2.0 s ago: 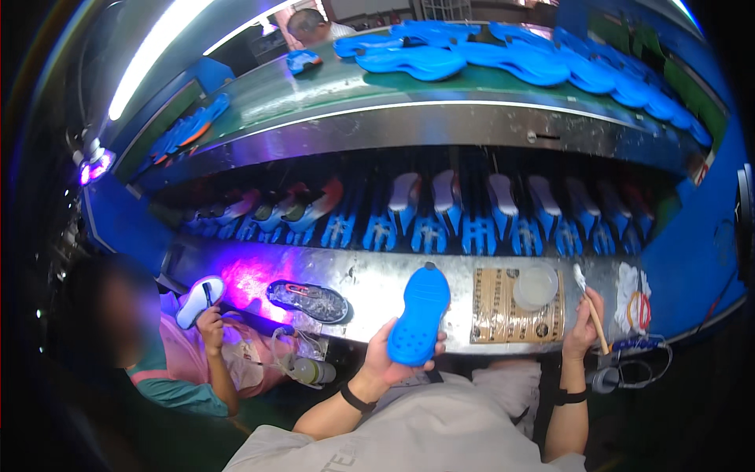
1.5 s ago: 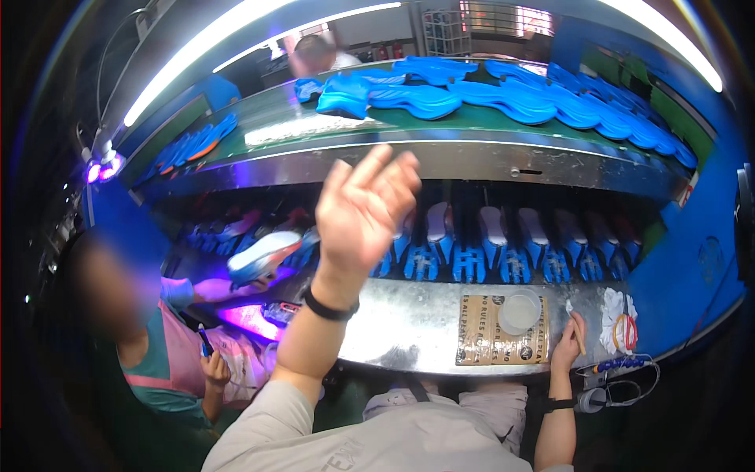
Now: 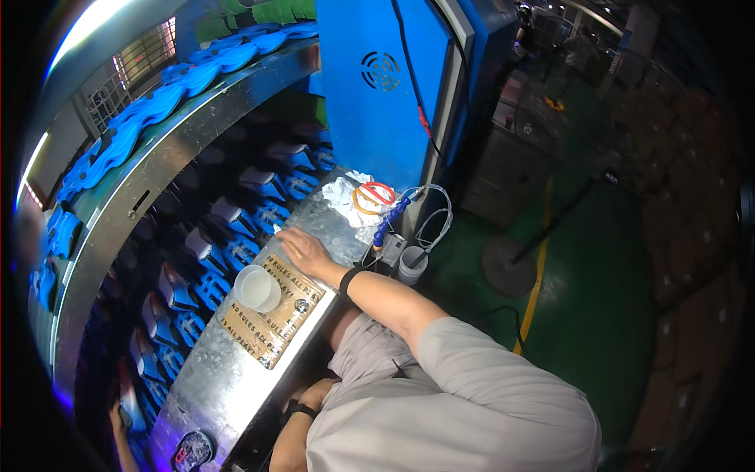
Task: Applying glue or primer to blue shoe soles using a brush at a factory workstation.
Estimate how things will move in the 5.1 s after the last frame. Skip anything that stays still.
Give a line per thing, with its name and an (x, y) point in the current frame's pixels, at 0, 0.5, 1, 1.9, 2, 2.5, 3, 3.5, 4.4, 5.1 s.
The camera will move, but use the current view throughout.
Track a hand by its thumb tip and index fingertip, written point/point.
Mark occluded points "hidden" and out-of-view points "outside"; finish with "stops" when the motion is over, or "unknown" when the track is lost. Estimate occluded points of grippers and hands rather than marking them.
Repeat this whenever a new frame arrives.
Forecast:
left hand: (340, 389)/(341, 381) (343, 385)/(346, 381) (344, 379)/(345, 376) (341, 368)/(335, 373) (341, 369)/(335, 373) (342, 374)/(338, 375) (338, 371)/(338, 373) (336, 372)/(334, 372) (323, 365)/(320, 365) (321, 380)/(318, 379)
right hand: (283, 245)/(279, 236) (287, 249)/(281, 239) (292, 240)/(285, 233) (296, 229)/(291, 222) (295, 230)/(290, 222) (294, 230)/(288, 222) (292, 231)/(287, 222) (290, 231)/(286, 222) (283, 229)/(279, 221) (284, 236)/(279, 228)

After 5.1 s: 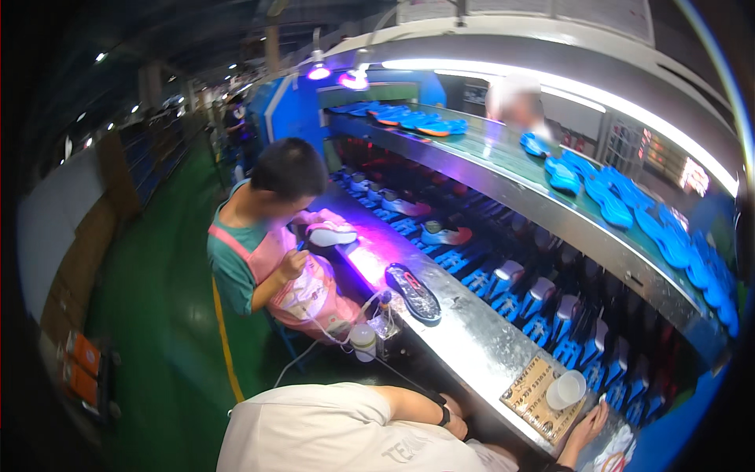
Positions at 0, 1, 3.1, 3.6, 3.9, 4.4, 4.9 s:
wooden-handled brush: (599, 405) (597, 402) (584, 399) (555, 370) (547, 380) (536, 394) (529, 399)
blue shoe sole: hidden (420, 118) (493, 354) (501, 356) (502, 354) (500, 345) (498, 340)
left hand: (447, 430)/(447, 426) (406, 127)/(398, 119) (479, 360)/(495, 358) (484, 375)/(501, 355) (485, 370)/(503, 356) (483, 363)/(498, 346) (479, 363)/(499, 342)
right hand: (598, 409)/(603, 403) (593, 406)/(599, 399) (577, 390)/(578, 388) (544, 365)/(544, 358) (537, 373)/(537, 367) (522, 387)/(522, 381) (515, 394)/(514, 388)

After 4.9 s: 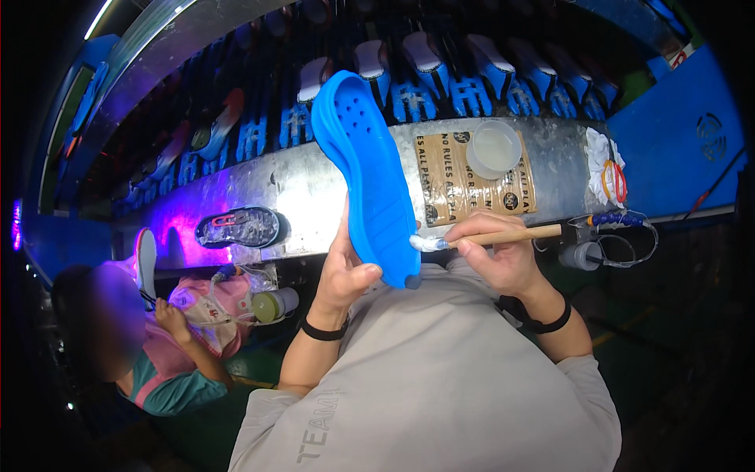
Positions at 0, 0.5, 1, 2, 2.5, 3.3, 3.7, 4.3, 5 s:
wooden-handled brush: (487, 237) (514, 216) (550, 197) (542, 216) (544, 146) (529, 168) (484, 185) (478, 216) (481, 244)
blue shoe sole: (370, 179) (358, 172) outside outside stops
blue shoe sole: hidden hidden hidden (94, 85) (116, 70) (390, 247) (390, 244) (373, 225) (355, 216)
left hand: (382, 270)/(374, 186) (359, 259)/(378, 191) (121, 54)/outside (93, 102)/(88, 112) (49, 116)/(51, 125) (364, 271)/(395, 227) (373, 266)/(388, 219) (362, 254)/(377, 205) (342, 231)/(359, 189)
right hand: (464, 245)/(455, 239) (496, 218)/(484, 210) (540, 193)/(531, 185) (517, 207)/(512, 199) (527, 146)/(524, 145) (509, 166)/(502, 158) (464, 192)/(454, 178) (452, 225)/(444, 218) (457, 256)/(446, 246)

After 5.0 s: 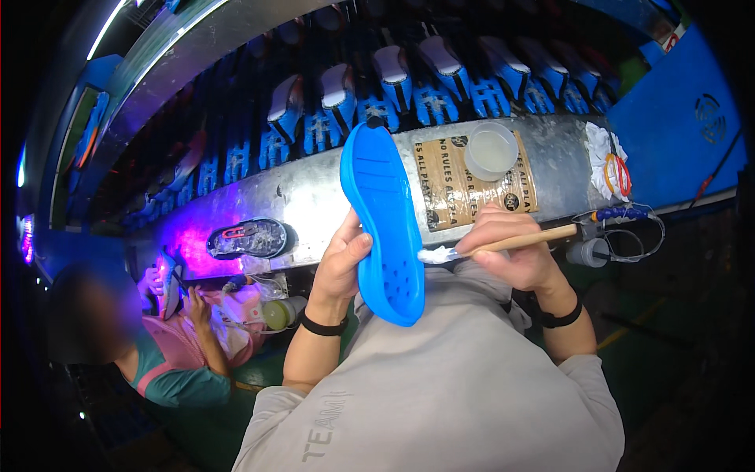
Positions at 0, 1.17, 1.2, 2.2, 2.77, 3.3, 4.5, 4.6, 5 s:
wooden-handled brush: (500, 244) (543, 165) (543, 165) (538, 164) (548, 172) (560, 164) (478, 184) (463, 184) (455, 202)
blue shoe sole: (383, 222) (308, 200) (302, 195) outside stops
blue shoe sole: hidden hidden hidden (78, 146) (97, 108) (121, 75) (355, 212) (360, 216) (364, 218)
left hand: (371, 237)/(382, 196) (277, 225)/(330, 200) (265, 222)/(325, 194) (86, 163)/(77, 172) (94, 122)/(90, 129) (120, 95)/(123, 105) (355, 268)/(372, 216) (361, 273)/(375, 219) (362, 283)/(377, 219)
right hand: (479, 256)/(469, 248) (540, 163)/(537, 155) (539, 162)/(536, 154) (527, 155)/(526, 146) (539, 165)/(537, 155) (546, 157)/(542, 149) (457, 188)/(449, 179) (441, 193)/(432, 183) (433, 205)/(425, 197)

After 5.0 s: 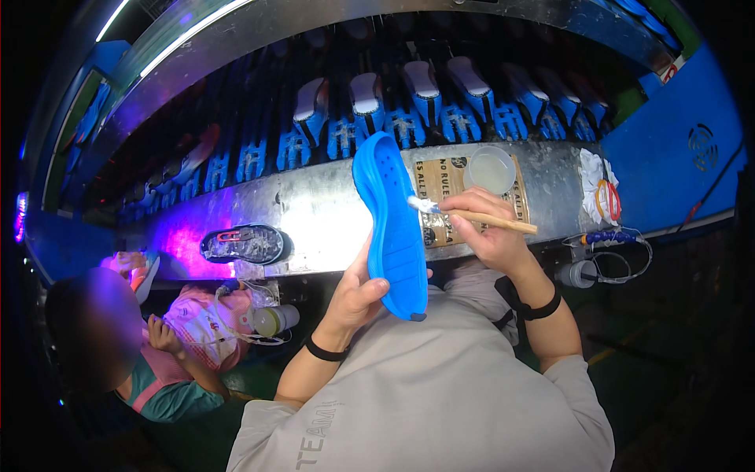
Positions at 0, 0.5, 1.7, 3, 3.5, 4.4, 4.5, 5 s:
wooden-handled brush: (474, 216) (473, 247) (478, 252) (541, 185) (538, 186) (521, 150) stops
blue shoe sole: (393, 224) (374, 213) (360, 199) outside outside stops
left hand: (388, 284)/(397, 226) (372, 273)/(385, 217) (356, 261)/(368, 205) (153, 10)/(190, 1) (440, 271)/(461, 250) (421, 289)/(422, 287) (422, 291)/(423, 290) (423, 296)/(422, 294)
right hand: (454, 218)/(448, 209) (452, 252)/(445, 245) (456, 257)/(447, 246) (537, 183)/(536, 173) (533, 181)/(533, 171) (520, 156)/(520, 146) stops

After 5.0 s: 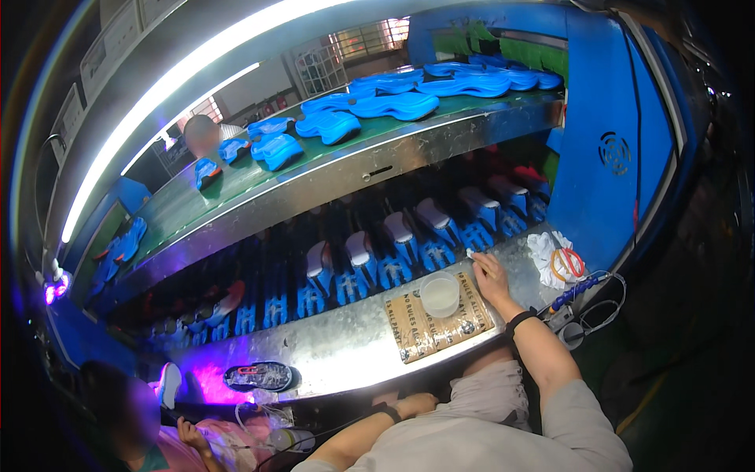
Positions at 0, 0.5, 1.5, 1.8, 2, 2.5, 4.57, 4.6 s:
left hand: (434, 408)/(435, 408) (436, 405)/(439, 404) (440, 404)/(440, 406) (439, 405)/(438, 407) (436, 405)/(436, 406) (436, 406)/(438, 405) (289, 246)/(287, 248) (300, 253)/(298, 257)

